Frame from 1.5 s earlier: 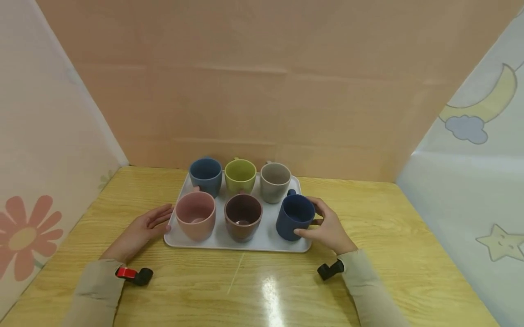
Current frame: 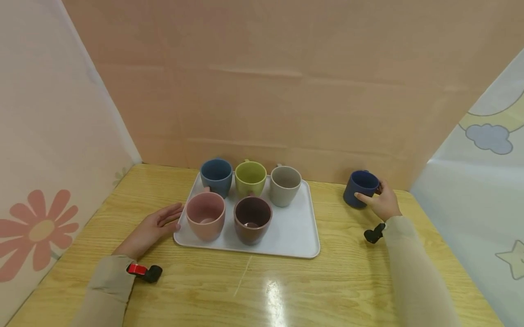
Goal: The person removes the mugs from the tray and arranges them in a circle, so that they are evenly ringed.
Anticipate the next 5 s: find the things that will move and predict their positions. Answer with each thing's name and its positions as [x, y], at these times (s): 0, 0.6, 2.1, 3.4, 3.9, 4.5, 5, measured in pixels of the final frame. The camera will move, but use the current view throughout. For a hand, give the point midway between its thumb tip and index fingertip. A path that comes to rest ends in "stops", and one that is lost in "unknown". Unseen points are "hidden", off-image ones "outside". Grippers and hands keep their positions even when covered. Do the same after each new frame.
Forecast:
light gray mug: [285, 185] [285, 185] [284, 185] [290, 189] [308, 192] [332, 191] [338, 194]
right hand: [371, 187] [373, 188] [295, 186] [297, 187] [316, 190] [344, 188] [350, 190]

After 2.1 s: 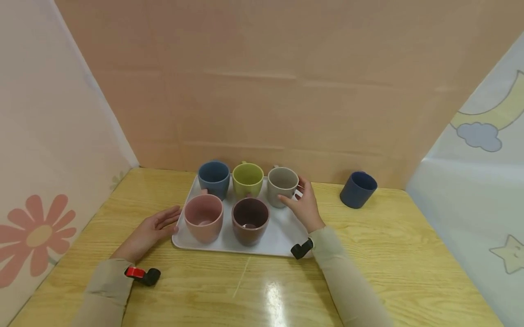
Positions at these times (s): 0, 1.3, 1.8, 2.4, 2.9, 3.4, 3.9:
light gray mug: [282, 186] [287, 190] [305, 192] [328, 191] [335, 193] [339, 194] [340, 194]
right hand: [292, 186] [294, 188] [313, 190] [340, 188] [346, 189] [351, 191] [352, 194]

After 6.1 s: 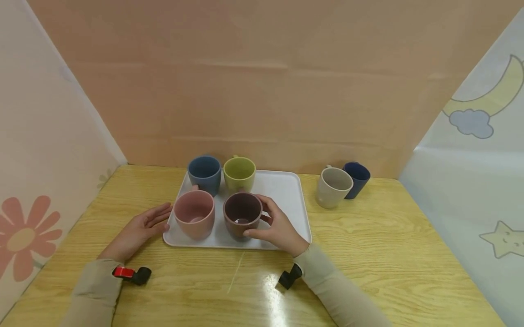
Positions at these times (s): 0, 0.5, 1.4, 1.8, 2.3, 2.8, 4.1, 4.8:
brown mug: [242, 215] [243, 216] [267, 201] [294, 196] [335, 195] [371, 192] [383, 198] [382, 195]
right hand: [251, 215] [251, 216] [275, 202] [305, 198] [351, 198] [388, 193] [397, 194] [397, 193]

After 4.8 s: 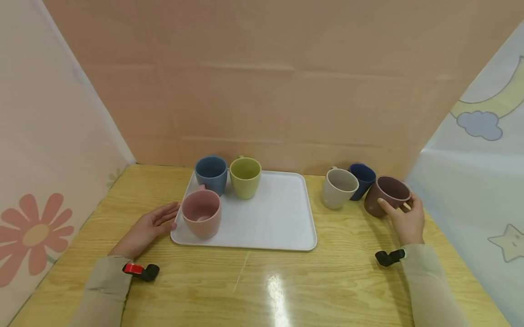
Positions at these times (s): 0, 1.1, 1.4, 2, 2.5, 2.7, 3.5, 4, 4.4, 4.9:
lime green mug: [245, 177] [245, 177] [245, 177] [245, 177] [245, 177] [245, 178] [249, 183] [258, 191] [270, 198] [296, 207]
right hand: [403, 195] [344, 171] [299, 172] [259, 176] [250, 176] [251, 176] [254, 181] [264, 188] [278, 197] [308, 207]

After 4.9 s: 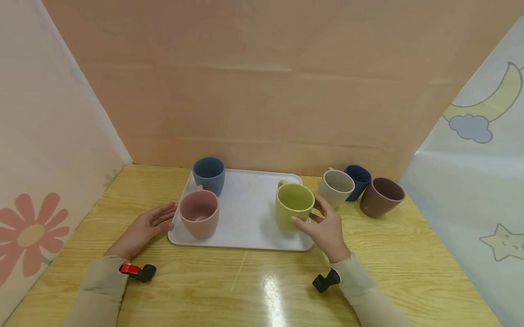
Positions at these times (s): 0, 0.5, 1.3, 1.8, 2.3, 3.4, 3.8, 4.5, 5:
lime green mug: [294, 207] [329, 216] [344, 229] [350, 230] [352, 228] [348, 221] [347, 219] [352, 218] [352, 218]
right hand: [305, 207] [342, 217] [358, 227] [364, 230] [366, 229] [359, 221] [365, 214] [328, 200] [262, 204]

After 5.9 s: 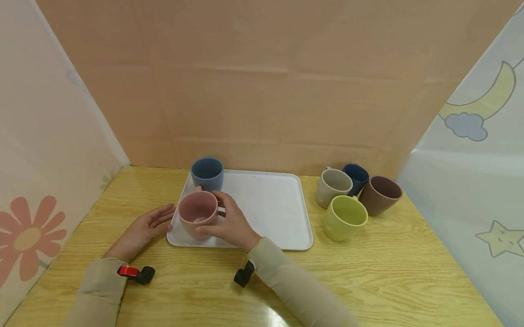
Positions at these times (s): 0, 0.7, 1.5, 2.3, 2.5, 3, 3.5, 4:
pink mug: [198, 214] [199, 215] [231, 219] [286, 214] [308, 212] [357, 210] [380, 219] [400, 227]
right hand: [203, 211] [202, 212] [234, 216] [293, 210] [317, 208] [372, 205] unknown

